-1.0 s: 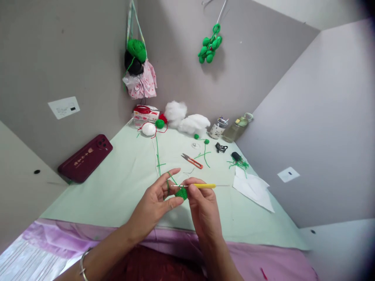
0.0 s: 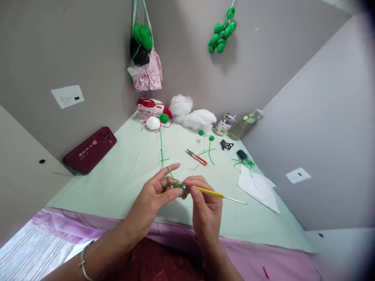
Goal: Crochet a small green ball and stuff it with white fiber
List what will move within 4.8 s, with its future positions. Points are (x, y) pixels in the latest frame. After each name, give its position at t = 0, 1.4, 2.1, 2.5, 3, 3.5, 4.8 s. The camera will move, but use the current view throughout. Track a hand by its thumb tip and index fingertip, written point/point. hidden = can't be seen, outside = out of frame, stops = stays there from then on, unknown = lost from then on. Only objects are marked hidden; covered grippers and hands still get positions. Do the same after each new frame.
yellow-handled crochet hook: (210, 193) (216, 186) (216, 209) (213, 206) (208, 189) (202, 190) (205, 192)
small green crochet piece: (180, 190) (176, 189) (174, 188) (176, 188) (178, 190) (175, 187) (173, 186)
left hand: (185, 186)/(179, 165) (179, 185)/(180, 172) (176, 189)/(179, 175) (180, 187)/(177, 171) (179, 186)/(180, 170) (183, 189)/(182, 170) (180, 185)/(178, 169)
right hand: (191, 186)/(184, 184) (201, 183)/(192, 187) (193, 196)/(185, 196) (189, 194)/(180, 193) (192, 185)/(185, 187) (185, 187)/(180, 186) (188, 187)/(182, 186)

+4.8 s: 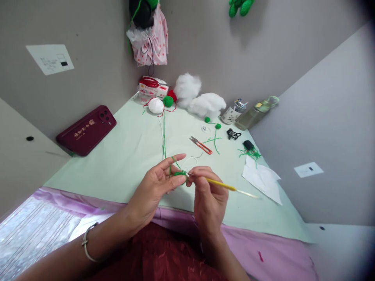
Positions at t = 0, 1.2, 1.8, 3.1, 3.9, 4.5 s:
yellow-handled crochet hook: (219, 183) (227, 186) (221, 190) (221, 176) (220, 180) (226, 182)
small green crochet piece: (180, 174) (179, 176) (181, 176) (186, 182) (184, 180) (184, 179)
left hand: (189, 174)/(186, 156) (187, 176)/(186, 158) (190, 175)/(188, 159) (193, 180)/(194, 161) (195, 182)/(192, 160) (192, 179)/(191, 174)
right hand: (198, 176)/(192, 175) (206, 178)/(197, 180) (198, 180)/(191, 179) (211, 173)/(204, 177) (207, 176)/(200, 180) (205, 174)/(199, 174)

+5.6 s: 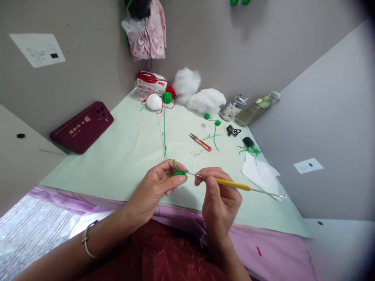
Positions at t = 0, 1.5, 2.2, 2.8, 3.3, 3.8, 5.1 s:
yellow-handled crochet hook: (231, 184) (234, 185) (225, 187) (205, 193) (208, 189) (226, 202) (222, 185)
small green crochet piece: (180, 173) (180, 176) (179, 172) (179, 175) (183, 181) (182, 176) (186, 182)
left hand: (189, 174)/(185, 172) (191, 178)/(182, 145) (187, 172)/(178, 144) (186, 174)/(183, 154) (189, 176)/(183, 151) (185, 174)/(174, 145) (190, 180)/(182, 150)
right hand: (208, 176)/(201, 178) (211, 177)/(203, 180) (202, 176)/(196, 175) (186, 178)/(190, 180) (189, 179)/(194, 179) (202, 186)/(192, 188) (204, 174)/(194, 176)

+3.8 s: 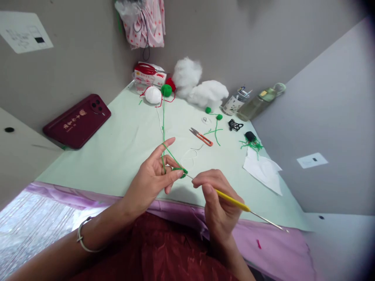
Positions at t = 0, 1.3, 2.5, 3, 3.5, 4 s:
yellow-handled crochet hook: (229, 199) (225, 181) (231, 188) (228, 185) (224, 178) (214, 182)
small green crochet piece: (182, 172) (187, 178) (182, 175) (188, 177) stops
left hand: (186, 170)/(174, 139) (191, 175)/(182, 144) (186, 167)/(183, 171) (191, 175)/(186, 168) (190, 178)/(183, 150) (191, 176)/(178, 143)
right hand: (204, 182)/(193, 185) (205, 169)/(195, 172) (206, 176)/(196, 180) (205, 174)/(194, 178) (204, 172)/(196, 173) (194, 175)/(190, 172)

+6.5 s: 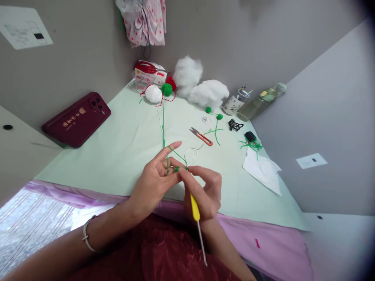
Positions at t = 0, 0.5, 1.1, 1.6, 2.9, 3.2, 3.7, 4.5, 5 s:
yellow-handled crochet hook: (194, 203) (219, 175) (229, 187) (219, 174) (226, 186) (226, 187) (229, 180) (223, 183) (221, 168)
small green crochet piece: (179, 170) (183, 172) (179, 168) (185, 171) (181, 169) (184, 170) (181, 169) (186, 174) (186, 182)
left hand: (192, 170)/(181, 143) (190, 170)/(189, 150) (185, 169)/(185, 151) (188, 169)/(188, 149) (184, 169)/(188, 154) (187, 165)/(190, 151) (186, 165)/(186, 148) (191, 171)/(188, 147) (192, 182)/(197, 158)
right hand: (189, 177)/(184, 171) (200, 168)/(193, 168) (201, 176)/(191, 173) (201, 167)/(192, 168) (199, 175)/(190, 172) (201, 174)/(191, 169) (209, 171)/(198, 171) (200, 173)/(193, 172) (208, 167)/(200, 172)

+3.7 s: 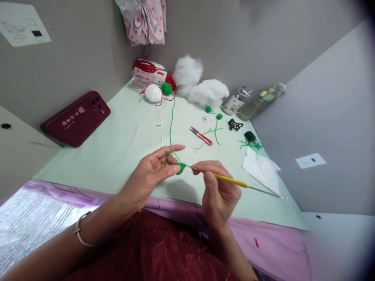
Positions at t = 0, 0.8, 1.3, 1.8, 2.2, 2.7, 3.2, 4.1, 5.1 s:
yellow-handled crochet hook: (229, 180) (223, 182) (221, 167) (222, 166) (225, 187) (221, 174) (224, 171) (226, 189) (223, 166)
small green crochet piece: (180, 168) (186, 173) (185, 181) (185, 174) (179, 169) (182, 170) (183, 170) (184, 171) (185, 171)
left hand: (185, 164)/(186, 147) (190, 170)/(188, 147) (191, 181)/(197, 157) (186, 169)/(191, 153) (185, 171)/(186, 152) (188, 168)/(189, 149) (186, 166)/(190, 152) (187, 167)/(189, 151) (186, 170)/(189, 156)
right hand: (208, 170)/(198, 170) (199, 172)/(192, 171) (208, 166)/(199, 171) (213, 163)/(204, 168) (197, 177)/(187, 174) (202, 167)/(191, 167) (205, 167)/(196, 167) (200, 175)/(193, 170) (208, 164)/(199, 166)

